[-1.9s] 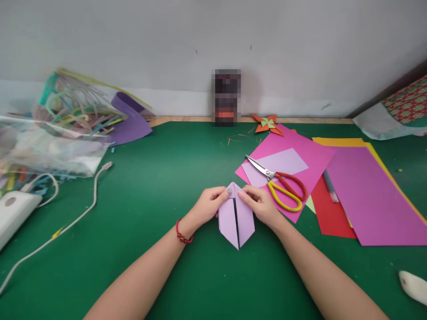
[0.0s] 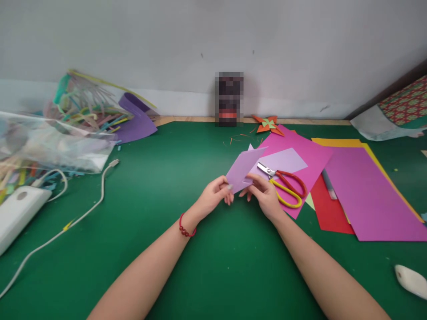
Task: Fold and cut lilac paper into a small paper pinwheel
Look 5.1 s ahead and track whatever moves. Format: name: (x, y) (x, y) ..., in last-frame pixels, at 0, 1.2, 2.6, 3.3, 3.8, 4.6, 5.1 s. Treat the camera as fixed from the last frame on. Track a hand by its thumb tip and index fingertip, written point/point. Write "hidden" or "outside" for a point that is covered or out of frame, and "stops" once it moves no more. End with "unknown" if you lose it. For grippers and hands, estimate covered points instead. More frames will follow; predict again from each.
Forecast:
folded lilac paper: (243, 169) (245, 176) (247, 179) (247, 181) (247, 181) (247, 183) (249, 184)
left hand: (232, 184)/(233, 188) (240, 192)/(238, 211) (242, 198)/(240, 208) (241, 198)/(237, 211) stops
right hand: (246, 186)/(241, 177) (239, 190)/(248, 205) (242, 189)/(248, 206) (243, 187)/(246, 207) (242, 187)/(245, 204) (250, 181)/(248, 197) (241, 191)/(246, 201)

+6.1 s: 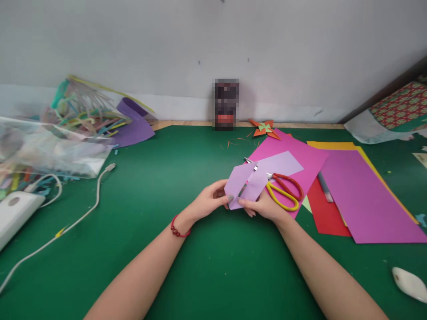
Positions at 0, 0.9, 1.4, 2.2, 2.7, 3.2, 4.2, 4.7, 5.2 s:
folded lilac paper: (245, 184) (231, 176) (228, 174) (229, 175) (231, 172) (232, 174) (245, 175) (228, 210) (237, 209)
left hand: (234, 195)/(236, 190) (238, 204)/(236, 186) (239, 197)/(237, 181) (240, 197)/(238, 196) (241, 196)/(238, 189) (230, 192)/(226, 193) (228, 191)/(231, 192) (229, 197)/(235, 192) (223, 188)/(225, 185)
right hand: (236, 200)/(244, 206) (237, 192)/(239, 197) (236, 189)/(233, 191) (234, 192)/(231, 190) (237, 191)/(235, 193) (237, 191)/(238, 196) (240, 189)/(237, 188) (246, 189)/(232, 187) (239, 196)/(241, 201)

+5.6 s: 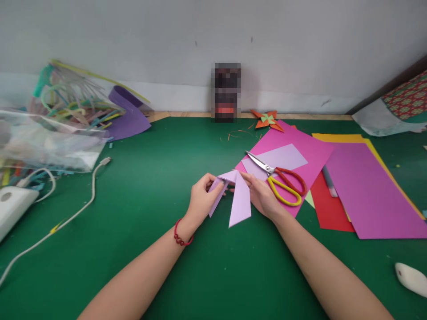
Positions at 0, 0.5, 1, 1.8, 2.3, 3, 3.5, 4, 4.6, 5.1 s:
folded lilac paper: (233, 194) (226, 206) (225, 206) (224, 207) (225, 177) (234, 168) (241, 168) (251, 169) (252, 172) (252, 178)
left hand: (224, 183)/(221, 186) (226, 185)/(222, 196) (225, 184)/(222, 195) (228, 190)/(221, 195) (218, 183)/(225, 174) (237, 195)/(225, 164) (232, 186)/(231, 181) (231, 191)/(231, 199) stops
right hand: (246, 177)/(232, 173) (232, 190)/(225, 187) (231, 191)/(225, 189) (231, 192)/(225, 188) (253, 178)/(243, 176) (246, 178)/(243, 175) (234, 190)/(237, 188) (237, 183)/(238, 191) (237, 185)/(237, 194) (236, 187)/(237, 197)

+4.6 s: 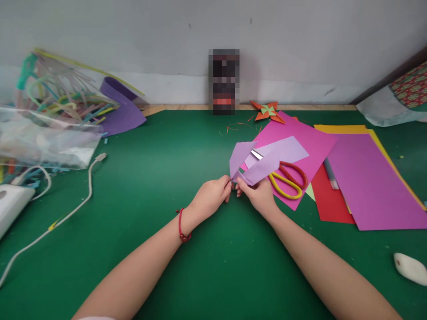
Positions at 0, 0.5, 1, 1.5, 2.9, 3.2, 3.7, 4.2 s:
folded lilac paper: (251, 165) (251, 171) (251, 170) (248, 178) (242, 170) (235, 167) stops
right hand: (236, 179)/(236, 188) (235, 181)/(236, 191) (235, 181)/(235, 191) (234, 184)/(236, 193) (230, 182)/(230, 187) (228, 182)/(230, 188) stops

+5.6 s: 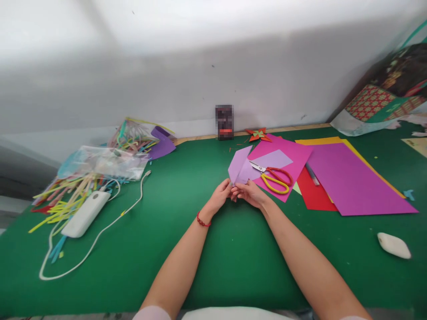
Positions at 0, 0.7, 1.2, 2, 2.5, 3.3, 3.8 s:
folded lilac paper: (241, 166) (242, 171) (240, 171) (234, 175) stops
left hand: (235, 183)/(237, 186) (235, 186)/(240, 190) (235, 184)/(235, 196) (237, 190)/(238, 201) (233, 186)/(232, 196) (236, 186)/(237, 197) (236, 189)/(236, 201)
right hand: (234, 184)/(232, 189) (231, 190)/(231, 194) (233, 189)/(231, 197) (236, 188)/(237, 197) (235, 185)/(234, 195) (234, 188)/(236, 200) (234, 188)/(237, 199)

